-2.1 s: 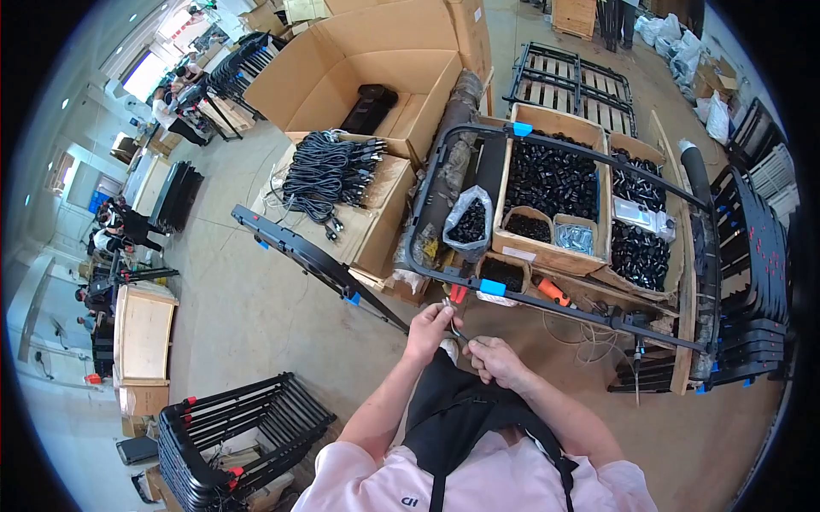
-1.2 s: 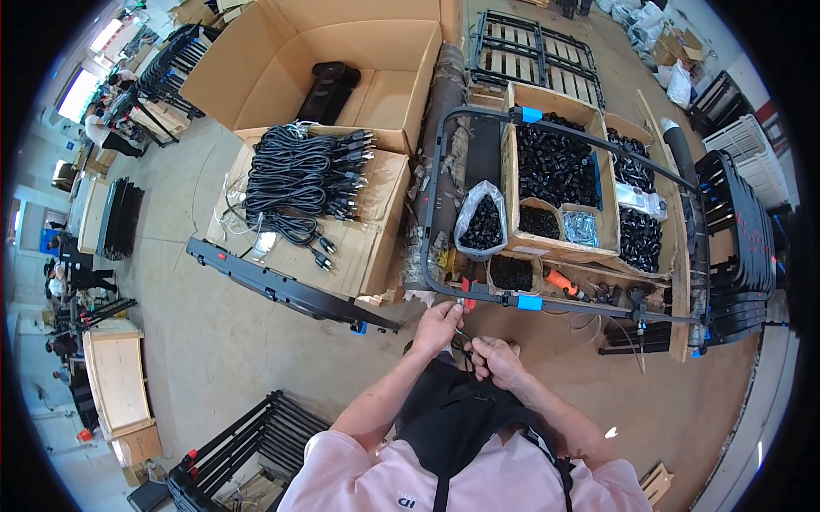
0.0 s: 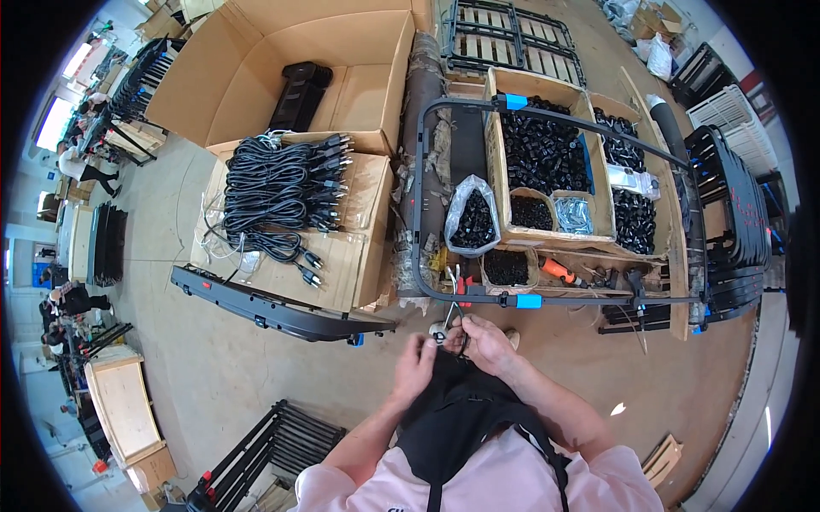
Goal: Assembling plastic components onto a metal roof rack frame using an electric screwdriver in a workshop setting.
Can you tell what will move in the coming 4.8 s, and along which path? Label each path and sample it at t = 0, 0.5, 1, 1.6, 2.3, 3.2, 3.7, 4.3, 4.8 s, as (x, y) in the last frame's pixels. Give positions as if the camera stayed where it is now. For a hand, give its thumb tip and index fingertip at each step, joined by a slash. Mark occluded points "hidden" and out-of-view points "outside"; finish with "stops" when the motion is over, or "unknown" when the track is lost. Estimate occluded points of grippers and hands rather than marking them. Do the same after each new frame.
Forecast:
black power cord: (461, 333) (454, 335) (454, 304) (451, 276) stops
small black cord clip: hidden hidden hidden hidden hidden hidden (478, 212) (486, 321) (459, 301)
left hand: (433, 342)/(425, 334) (444, 353)/(447, 362) (450, 345)/(457, 344) (449, 322)/(456, 320) (458, 307)/(464, 309) (460, 303)/(469, 305) (461, 301)/(470, 304) (458, 300)/(463, 307) (453, 297)/(455, 305)
right hand: (467, 318)/(457, 324) (466, 279)/(474, 275) (491, 215)/(481, 226) (452, 200)/(453, 208) (430, 233)/(434, 231) (473, 225)/(473, 218) (485, 215)/(479, 212) (492, 322)/(487, 320) (461, 297)/(454, 294)

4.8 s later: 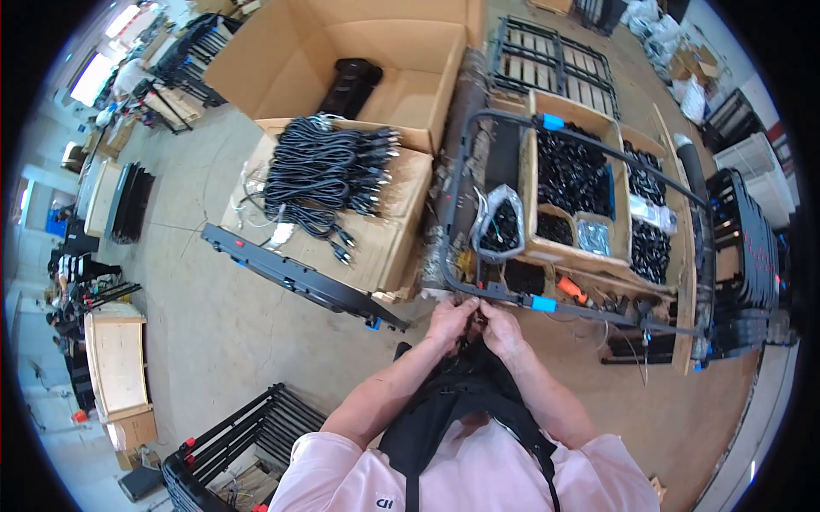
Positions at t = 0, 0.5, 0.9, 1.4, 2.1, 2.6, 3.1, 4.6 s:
black power cord: (477, 282) (472, 313) (472, 316) (471, 309) (467, 312) (470, 313) (481, 311) (462, 280)
red-handled pliers: (482, 287) (482, 287) (482, 287) (482, 287) (482, 287) (482, 287) (482, 287) (484, 347)
left hand: (474, 298)/(475, 306) (478, 310)/(482, 317) (480, 314)/(478, 309) (474, 314)/(478, 312) (471, 316)/(476, 319) (467, 317)/(469, 317) (466, 320)/(470, 325) (465, 299)/(469, 311)
right hand: (481, 300)/(476, 297) (482, 305)/(482, 304) (478, 306)/(479, 300) (485, 305)/(482, 298) (478, 311)/(472, 305) (479, 333)/(487, 321) (479, 313)/(485, 312) (475, 370)/(494, 325)

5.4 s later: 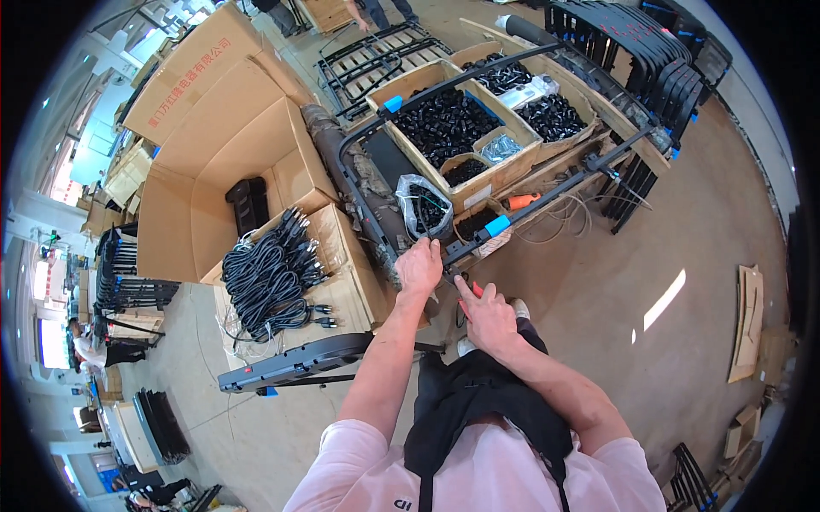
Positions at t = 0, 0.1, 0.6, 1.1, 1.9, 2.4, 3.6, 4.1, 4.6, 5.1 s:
black power cord: (427, 236) (428, 235) (447, 294) (448, 278) hidden hidden hidden hidden (459, 286) (459, 286)
red-handled pliers: (470, 285) (468, 287) (469, 294) (473, 274) (452, 257) stops
black vented plastic cover: (250, 207) (250, 207) (250, 207) (250, 207) (250, 207) (254, 224) (387, 197) (392, 207) (387, 202) (377, 192)
left hand: (437, 242)/(429, 251) (436, 239)/(428, 249) (437, 240)/(429, 251) (426, 245)/(419, 251) (252, 217)/(248, 224) (259, 234)/(259, 238) (366, 224)/(366, 226) (402, 259)/(384, 254) (390, 250)/(375, 245) (483, 243)/(495, 235)
right hand: (473, 318)/(459, 280) (470, 319)/(459, 280) (476, 321)/(464, 289) (477, 292)/(482, 283) (468, 287)/(467, 289) (572, 297)/(573, 301) (418, 206)/(417, 203) (418, 220)/(419, 216) (463, 177)/(462, 181) (532, 242)/(532, 251)

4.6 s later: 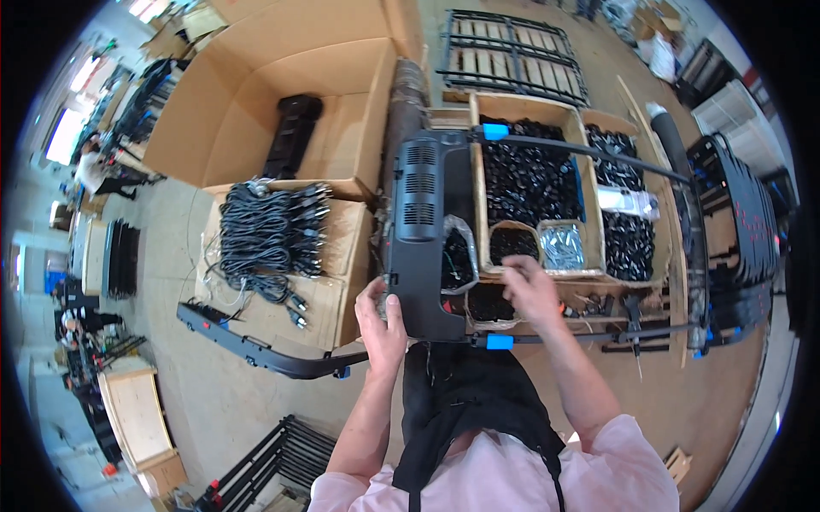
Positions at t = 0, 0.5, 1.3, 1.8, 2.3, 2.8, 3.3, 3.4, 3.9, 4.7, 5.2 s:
orange electric screwdriver: (544, 303) (544, 303) (568, 315) (579, 377) (633, 380) (578, 343) (503, 275) (489, 263) (419, 217) (391, 200) (388, 205)
handful of black screws: hidden hidden hidden (488, 309) (517, 304) (474, 312) (450, 275) (443, 269) (425, 254) (429, 258) (431, 258)
left hand: (389, 298)/(379, 282) (482, 315)/(498, 313) (487, 310)/(480, 308) (506, 300)/(500, 309) (526, 285)/(528, 287) (463, 289)/(475, 298) (436, 251)/(449, 253) (432, 246)/(445, 248) (411, 233)/(424, 232) (411, 242)/(429, 239) (416, 242)/(433, 242)
right hand: (505, 273)/(502, 269) (522, 349)/(516, 355) (557, 311)/(553, 306) (558, 370)/(563, 358) (601, 371)/(625, 344) (553, 333)/(568, 294) (493, 277)/(504, 239) (482, 268)/(493, 230) (433, 233)/(438, 195) (409, 218)/(412, 184) (402, 222)/(404, 191)

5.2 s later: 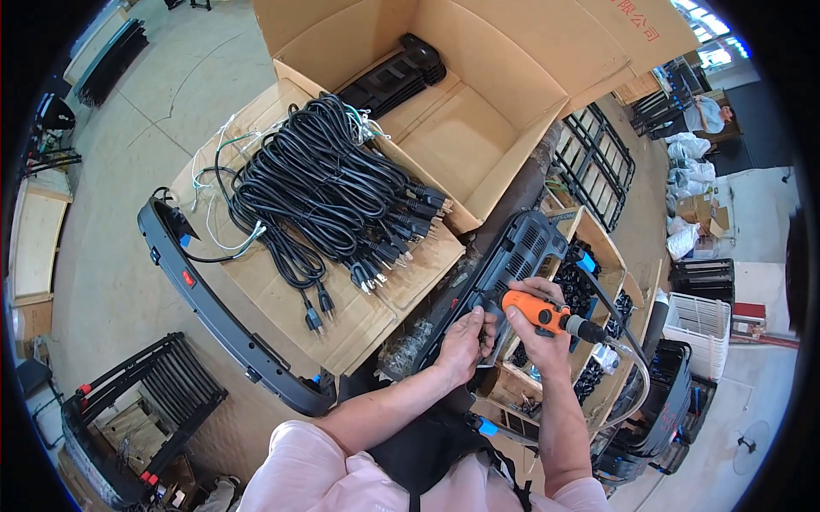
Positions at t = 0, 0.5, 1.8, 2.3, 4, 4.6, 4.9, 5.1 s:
orange electric screwdriver: (537, 312) (533, 311) (559, 404) (535, 454) (517, 452) (504, 450) stops
handful of black screws: (483, 333) (483, 334) (476, 376) (468, 426) (438, 426) (436, 416) stops
left hand: (478, 309)/(493, 320) (478, 310)/(493, 322) (478, 349)/(487, 358) (471, 402)/(480, 409) (446, 413)/(454, 413) (438, 395)/(448, 403) stops
right hand: (511, 312)/(528, 283) (507, 312)/(519, 283) (541, 405)/(562, 377) (517, 455)/(535, 435) (494, 453)/(510, 429) (481, 451)/(499, 427) stops

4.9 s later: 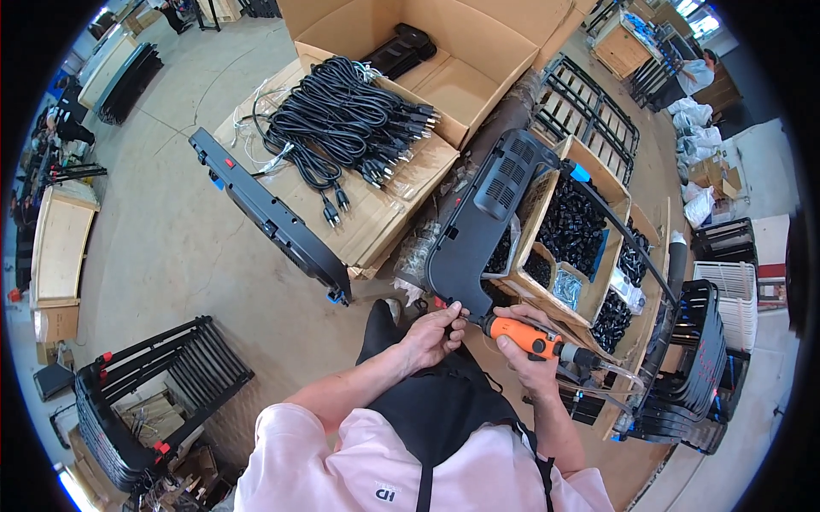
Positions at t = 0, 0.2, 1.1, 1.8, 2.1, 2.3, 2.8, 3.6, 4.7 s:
orange electric screwdriver: (527, 338) (526, 337) (485, 324) (504, 326) (514, 314) (513, 309) (491, 264) (486, 255) (625, 217)
handful of black screws: (450, 330) (452, 332) (450, 342) (441, 321) (444, 305) (446, 301) hidden hidden (555, 222)
left hand: (455, 305)/(465, 314) (458, 306)/(468, 315) (455, 322)/(465, 329) (444, 296)/(453, 304) (444, 279)/(455, 286) (446, 274)/(457, 281) (454, 277)/(468, 286) (443, 275)/(454, 278) (553, 195)/(563, 204)
right hand: (501, 341)/(514, 309) (500, 342)/(512, 312) (464, 327)/(469, 306) (476, 328)/(489, 297) (487, 318)/(502, 286) (487, 312)/(503, 278) (468, 266)/(480, 237) (463, 260)/(473, 230) (607, 213)/(615, 193)

